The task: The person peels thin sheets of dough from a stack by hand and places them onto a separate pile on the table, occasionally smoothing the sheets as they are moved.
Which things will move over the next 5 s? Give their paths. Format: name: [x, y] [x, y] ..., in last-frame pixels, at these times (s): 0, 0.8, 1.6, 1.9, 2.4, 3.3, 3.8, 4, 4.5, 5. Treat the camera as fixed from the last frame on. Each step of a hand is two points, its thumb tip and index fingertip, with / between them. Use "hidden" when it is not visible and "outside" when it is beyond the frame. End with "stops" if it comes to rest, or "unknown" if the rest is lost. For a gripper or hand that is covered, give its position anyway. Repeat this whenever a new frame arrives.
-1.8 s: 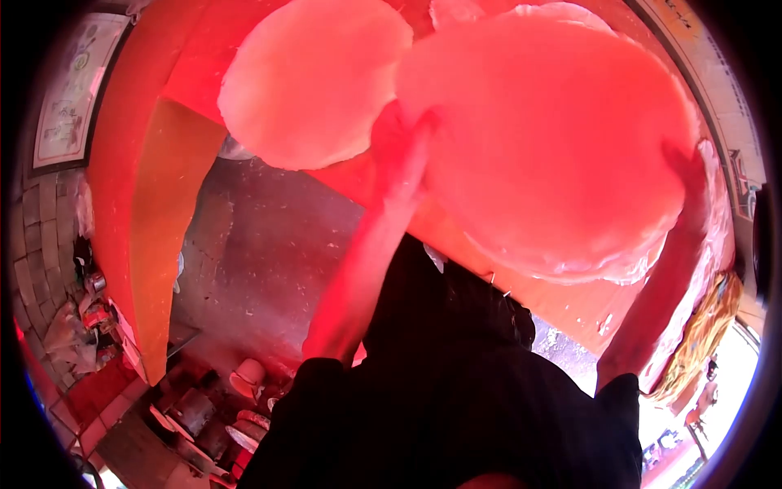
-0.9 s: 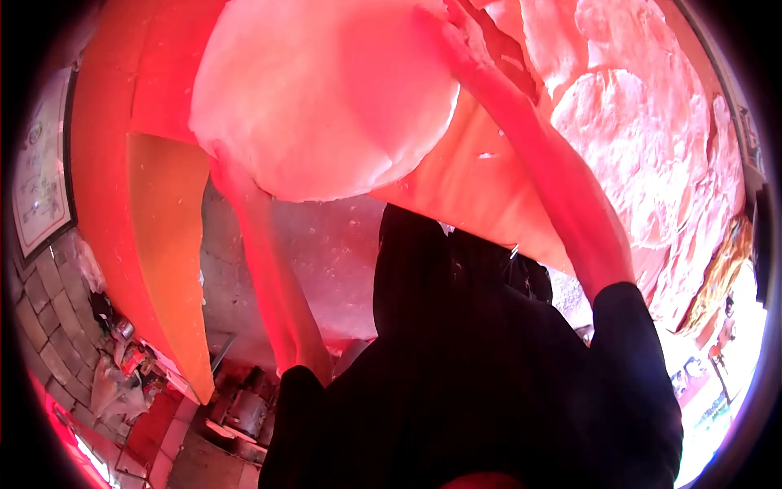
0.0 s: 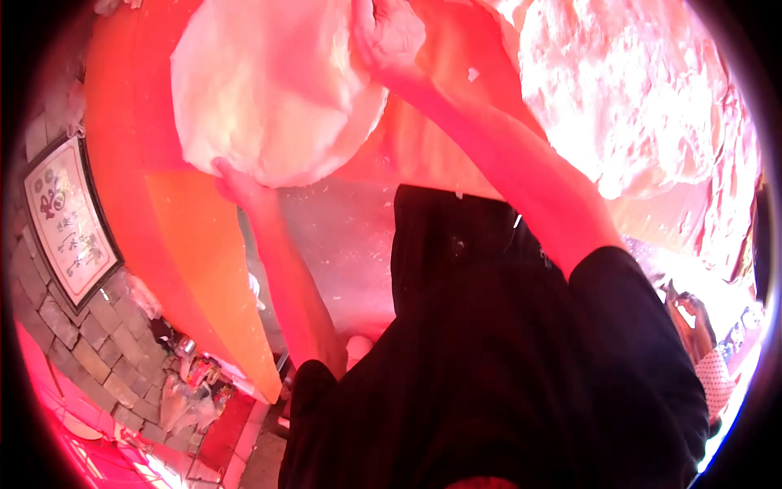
left hand: [220, 157]/[222, 147] [187, 113]/[194, 102] [189, 112]/[193, 101] [190, 112]/[194, 102] [189, 112]/[193, 101] [189, 106]/[192, 95] [192, 104]/[198, 93] [188, 107]/[192, 99] [194, 108]/[196, 93] [189, 108]/[181, 97]
right hand: outside [329, 135]/[346, 135] [315, 129]/[326, 146] [310, 131]/[330, 141] [308, 124]/[316, 123] [353, 74]/[401, 41] [353, 60]/[400, 31] [351, 67]/[410, 35] [341, 79]/[388, 53] [330, 94]/[375, 51]

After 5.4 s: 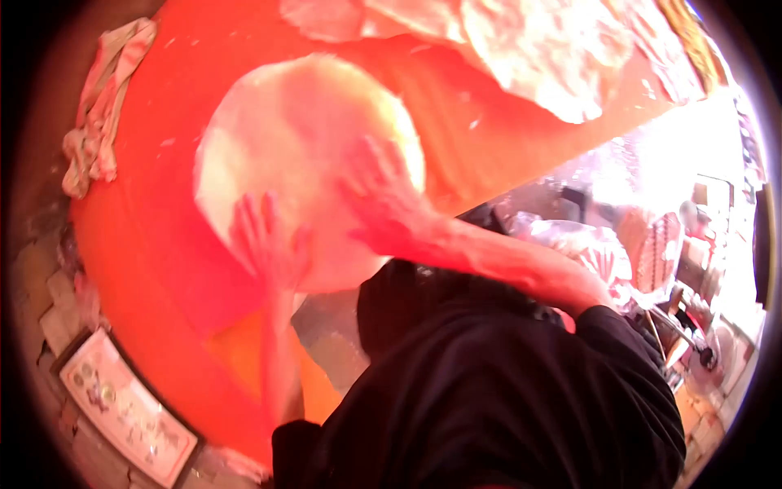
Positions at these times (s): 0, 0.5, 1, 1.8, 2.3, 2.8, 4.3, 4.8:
bunch of thin round dough sheets: hidden [560, 33] [571, 9] outside outside outside outside outside
left hand: [303, 220]/[268, 191] [304, 225]/[269, 195] [322, 181]/[286, 155] [475, 1]/[477, 5] outside [478, 24]/[476, 26] [570, 42]/[567, 42] [544, 9]/[542, 11]
right hand: [352, 234]/[337, 183] [462, 115]/[455, 71] [618, 47]/[613, 45] outside [520, 0]/outside outside outside unknown

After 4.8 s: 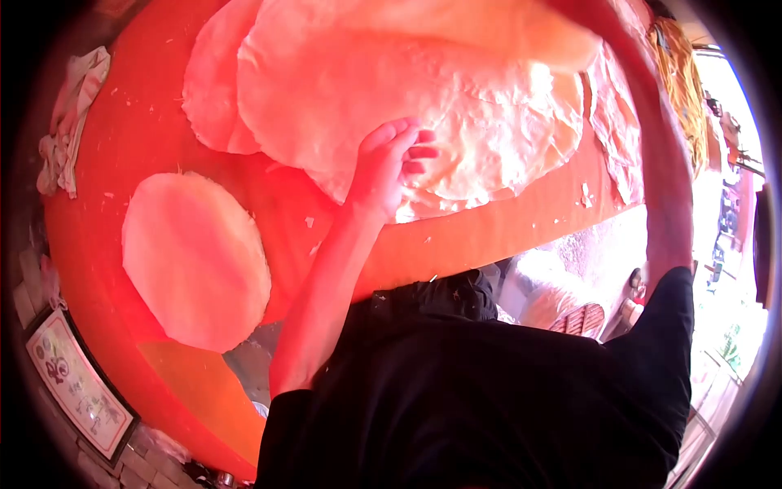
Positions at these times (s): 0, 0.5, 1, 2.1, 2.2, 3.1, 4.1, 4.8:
bunch of thin round dough sheets: [489, 24] [469, 13] [461, 20] [330, 79] [325, 71] hidden [446, 100] [592, 21]
left hand: [412, 129]/[418, 126] [443, 87]/[444, 81] [443, 68]/[442, 64] [293, 175]/[293, 174] [290, 168]/[292, 167] [351, 180]/[361, 175] [410, 173]/[422, 170] [357, 139]/[363, 137]
right hand: outside [505, 69]/[492, 57] [482, 81]/[479, 56] [385, 128]/[376, 128] [374, 120]/[367, 118] [402, 5]/outside [500, 171]/[480, 152] [588, 51]/[581, 35]

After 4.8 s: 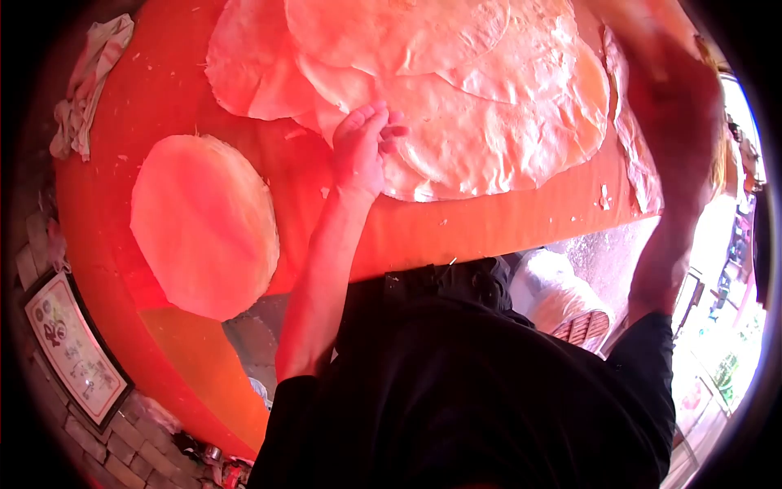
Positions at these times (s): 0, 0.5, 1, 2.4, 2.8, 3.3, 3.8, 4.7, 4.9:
bunch of thin round dough sheets: [623, 15] outside outside hidden [484, 4] [485, 12] [535, 15] [460, 86] [588, 87]
left hand: [382, 111]/[389, 110] [373, 62]/[374, 64] [369, 57]/[382, 62] [442, 68]/[443, 71] [452, 65]/[453, 70] [453, 52]/[463, 53] [449, 129]/[444, 107] [390, 224]/[393, 208] [374, 230]/[366, 205]

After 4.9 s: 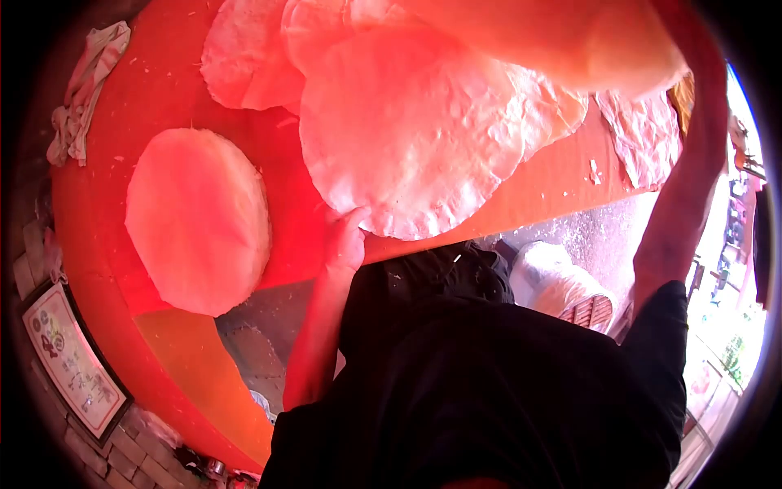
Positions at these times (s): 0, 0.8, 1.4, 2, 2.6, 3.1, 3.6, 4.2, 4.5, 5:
bunch of thin round dough sheets: [550, 34] [409, 120] [332, 137] [383, 129] [400, 120] [201, 210] [206, 226] [201, 223] [194, 220] [194, 220]
left hand: [365, 209]/[357, 185] [349, 222]/[364, 208] [304, 194]/[323, 174] [294, 189]/[290, 175] [286, 181]/[286, 170] [137, 301]/[136, 288] [161, 304]/[164, 291] [169, 296]/[172, 288] [147, 310]/[142, 306] [383, 160]/[379, 152]

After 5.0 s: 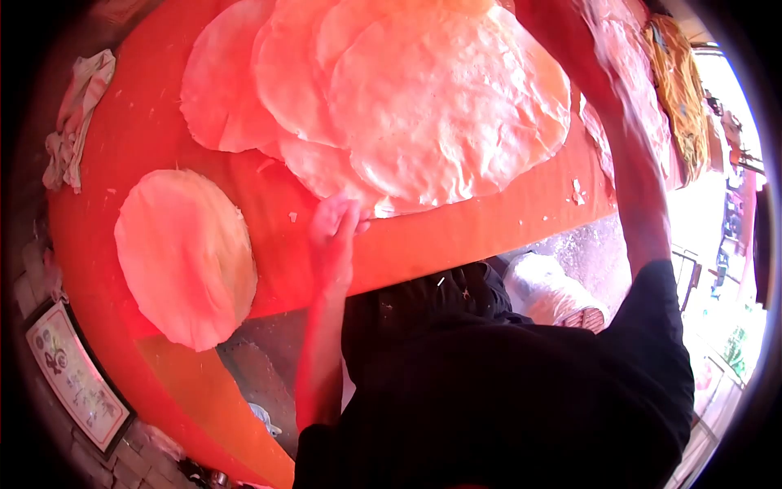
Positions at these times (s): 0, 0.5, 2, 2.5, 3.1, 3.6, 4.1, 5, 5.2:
bunch of thin round dough sheets: [464, 6] [428, 106] [411, 67] [427, 39] [389, 71] [371, 67] [353, 63] [341, 60] hidden
left hand: [350, 206]/[347, 195] [402, 188]/[408, 182] [405, 130]/[410, 124] [388, 151]/[391, 142] [396, 137]/[401, 128] [374, 161]/[373, 151] [354, 142]/[365, 138] [324, 137]/[346, 126] [328, 163]/[335, 155]
right hand: [509, 15]/[503, 11] [472, 183]/[467, 174] [439, 130]/[435, 106] [476, 75]/[468, 68] [435, 132]/[428, 110] [493, 32]/[478, 22] [408, 98]/[398, 95] [391, 91]/[380, 81] [410, 7]/outside

